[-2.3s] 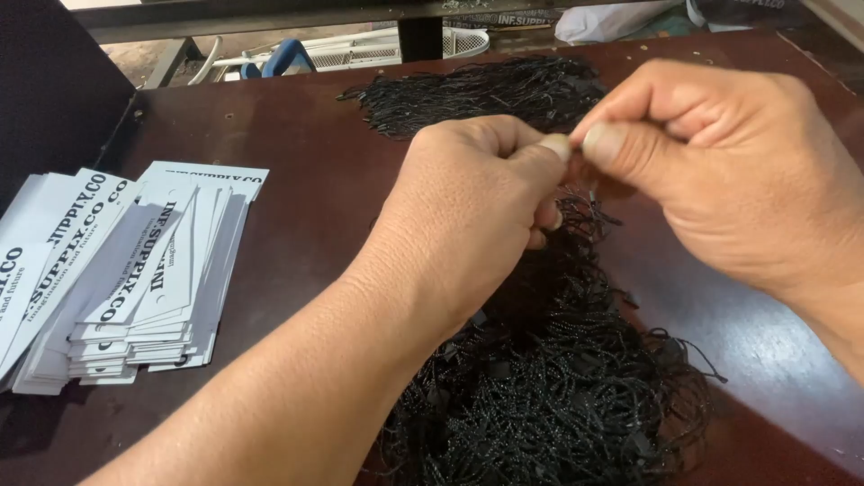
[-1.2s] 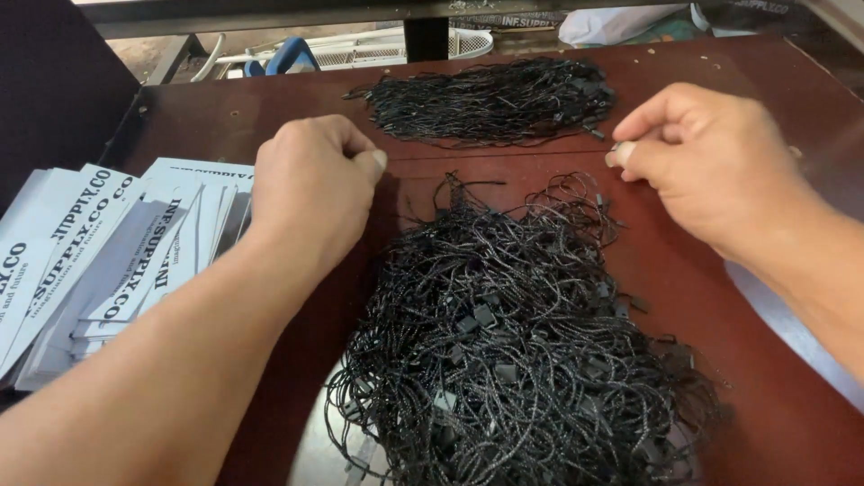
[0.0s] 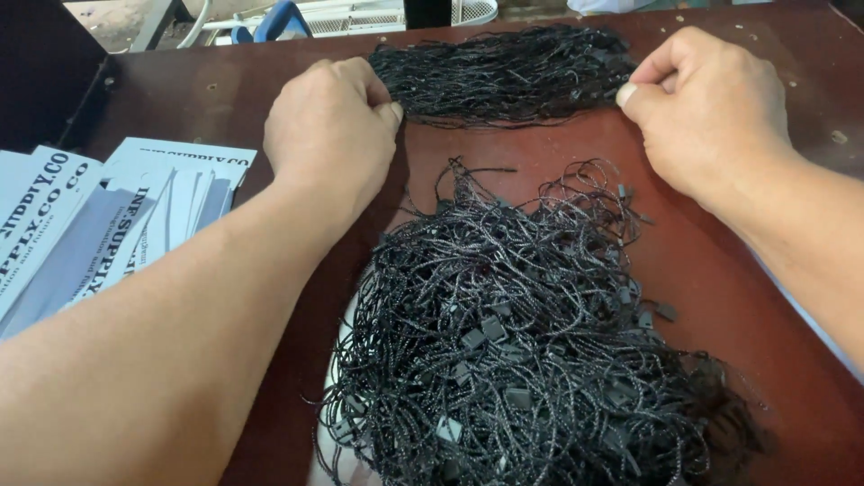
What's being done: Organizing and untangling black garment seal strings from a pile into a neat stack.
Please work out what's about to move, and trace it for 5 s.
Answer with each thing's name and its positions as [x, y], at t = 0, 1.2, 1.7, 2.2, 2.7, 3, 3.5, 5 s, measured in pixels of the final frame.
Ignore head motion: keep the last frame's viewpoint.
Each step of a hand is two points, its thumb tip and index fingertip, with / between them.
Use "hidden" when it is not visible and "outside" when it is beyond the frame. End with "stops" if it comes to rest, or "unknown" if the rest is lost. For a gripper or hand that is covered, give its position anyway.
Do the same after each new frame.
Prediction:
black seal string: hidden [612, 200] [612, 201] [623, 199] [628, 195] [632, 196] [633, 199] [635, 155]
left hand: [389, 106]/[383, 112] [364, 146]/[368, 145] [363, 144]/[368, 151] [365, 145]/[371, 155] [365, 145]/[371, 157] [364, 147]/[372, 156] [366, 147]/[371, 158] [666, 208]/[654, 194]
right hand: [628, 93]/[635, 94] [644, 180]/[643, 197] [655, 198]/[627, 189] [660, 183]/[665, 190] [663, 179]/[652, 169] [670, 184]/[665, 185] [665, 198]/[660, 176] [626, 144]/[637, 126]

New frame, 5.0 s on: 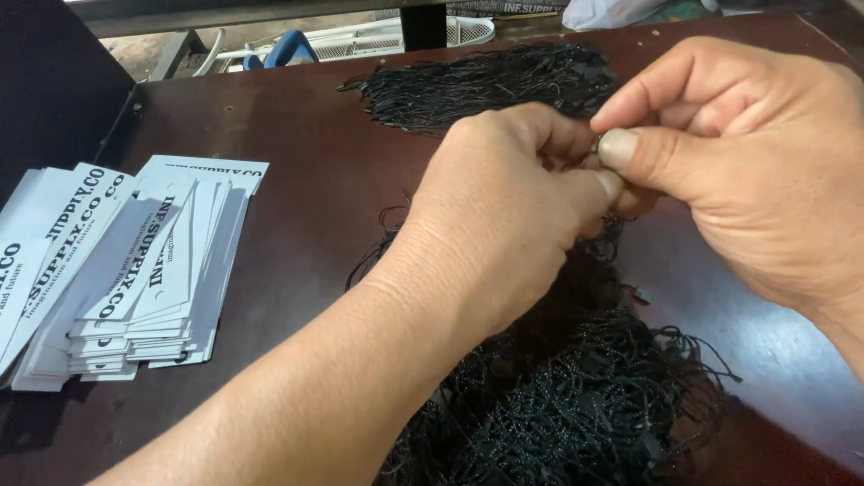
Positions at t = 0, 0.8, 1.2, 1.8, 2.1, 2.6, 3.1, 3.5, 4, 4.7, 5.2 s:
black seal string: [597, 151] [576, 165] [567, 143] [505, 126] [493, 146] [491, 129] hidden hidden hidden hidden hidden
black seal string: hidden hidden hidden hidden hidden hidden hidden hidden [599, 204] [603, 204] [621, 208]
left hand: [620, 193]/[611, 182] [567, 138]/[549, 181] [586, 119]/[544, 165] [388, 124]/[384, 152] [394, 146]/[392, 156] [390, 122]/[387, 128] [369, 130]/[357, 133] [373, 158]/[364, 157] [372, 157]/[369, 162] [373, 158]/[375, 163] [377, 163]/[379, 170]
right hand: [592, 143]/[600, 126] [571, 162]/[574, 146] [547, 167]/[546, 145] [624, 109]/[630, 110] [593, 130]/[588, 135] [591, 102]/[599, 103] [610, 132]/[604, 130] [603, 197]/[576, 187] [635, 194]/[631, 196] [628, 199]/[646, 198] [639, 197]/[613, 175]

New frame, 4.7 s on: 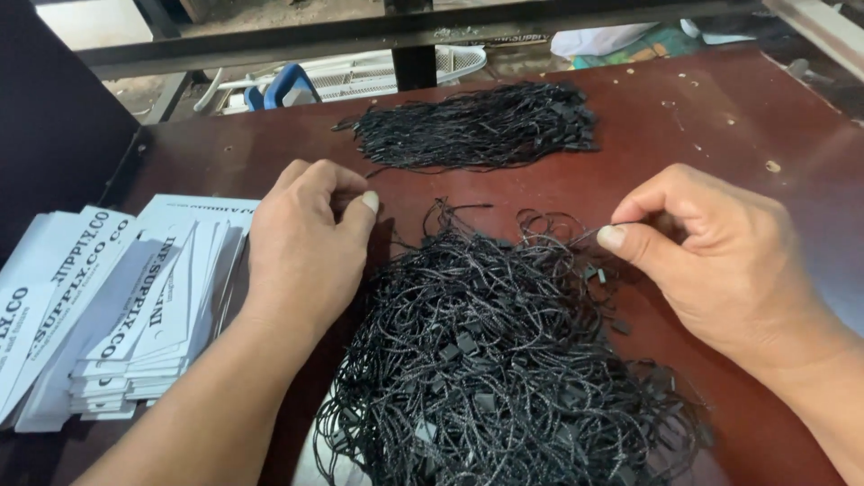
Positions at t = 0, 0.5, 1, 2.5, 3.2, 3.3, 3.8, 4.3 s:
black seal string: [583, 239] [600, 243] [595, 242] [596, 154] [568, 179] [561, 177] [605, 199] [635, 195]
left hand: [364, 197]/[367, 202] [368, 202]/[370, 208] [475, 170]/[463, 158] [535, 244]/[510, 136] [459, 258]/[438, 246] [438, 239]/[423, 253] [504, 236]/[473, 276] [394, 315]/[386, 336]
right hand: [607, 234]/[624, 233] [617, 233]/[591, 212] [601, 208]/[595, 215] [694, 38]/[681, 48] [727, 82]/[724, 70] [702, 108]/[704, 100] [669, 168]/[655, 160] [767, 146]/[760, 118]

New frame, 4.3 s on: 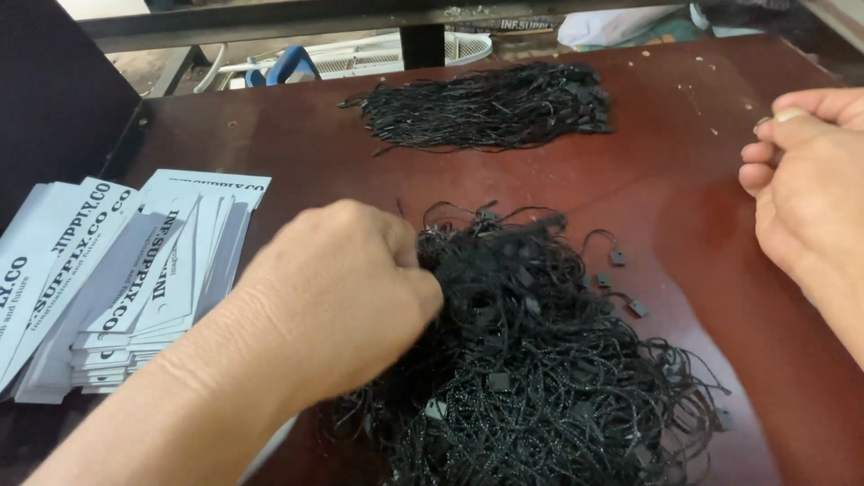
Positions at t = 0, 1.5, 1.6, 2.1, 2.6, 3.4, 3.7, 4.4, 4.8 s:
black seal string: [648, 182] [662, 217] [665, 198] [624, 180] [529, 150] [495, 150] [495, 149] hidden hidden
tangled pile of black strings: [510, 351] [536, 356] [533, 350] [495, 354] stops
left hand: [407, 291]/[398, 314] [553, 232]/[519, 264] [501, 212]/[466, 268] [628, 153]/[536, 20] [404, 152]/[418, 173] [384, 145]/[382, 156] [385, 141]/[382, 146] [371, 160]/[366, 157] [381, 166]/[375, 166]
right hand: [787, 132]/[782, 102] [721, 132]/[723, 120] [762, 120]/[764, 108] [592, 152]/[597, 129] [656, 144]/[651, 145] [596, 136]/[609, 146] [597, 134]/[606, 140] [581, 194]/[567, 177] [547, 235]/[493, 229]

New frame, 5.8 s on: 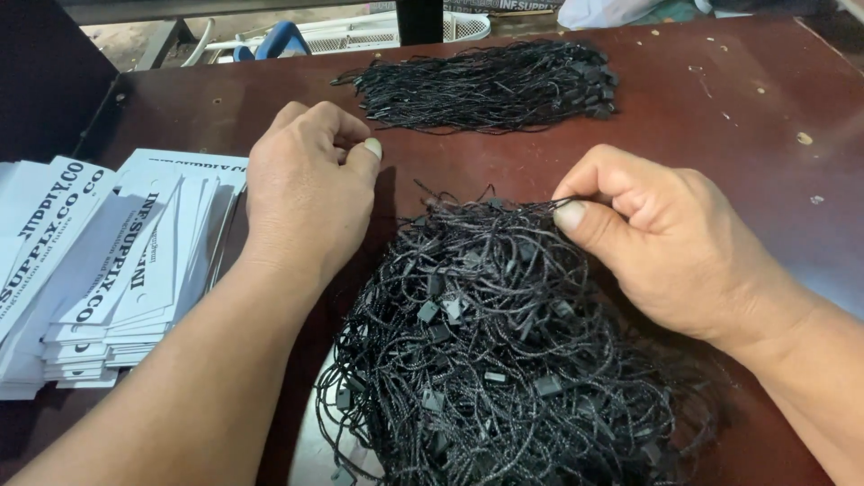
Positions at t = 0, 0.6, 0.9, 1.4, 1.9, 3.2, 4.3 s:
black seal string: [545, 205] [561, 207] [561, 209] [559, 209] [557, 206] [538, 226] [587, 191]
left hand: [362, 144]/[370, 151] [364, 143]/[369, 151] [366, 142]/[371, 151] [367, 137]/[374, 144] [572, 260]/[520, 222] [480, 219]/[498, 221] [464, 221]/[497, 209]
right hand: [565, 212]/[572, 224] [580, 221]/[563, 219] [581, 227]/[569, 217] [578, 217]/[541, 203] [578, 212]/[553, 196] [545, 243]/[572, 242] [621, 169]/[606, 152]

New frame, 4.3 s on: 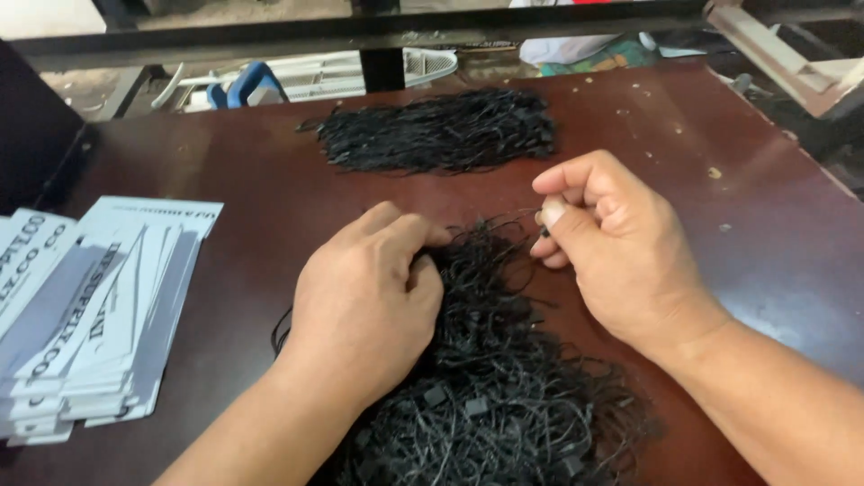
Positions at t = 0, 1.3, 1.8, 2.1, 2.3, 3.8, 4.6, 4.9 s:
black seal string: [524, 229] [543, 232] [558, 147] [486, 146] [466, 170] [449, 170] hidden hidden
left hand: [412, 261]/[444, 248] [557, 232]/[549, 179] [503, 181]/[509, 201] [387, 141]/[389, 167] [360, 171]/[353, 209] [353, 174]/[342, 181] [323, 151]/[327, 143] [445, 221]/[452, 224]
right hand: [551, 210]/[538, 195] [562, 216]/[557, 200] [627, 84]/[621, 86] [588, 145]/[577, 144] [575, 163]/[562, 158] [541, 154]/[553, 162] [492, 227]/[507, 240] [506, 233]/[498, 231]

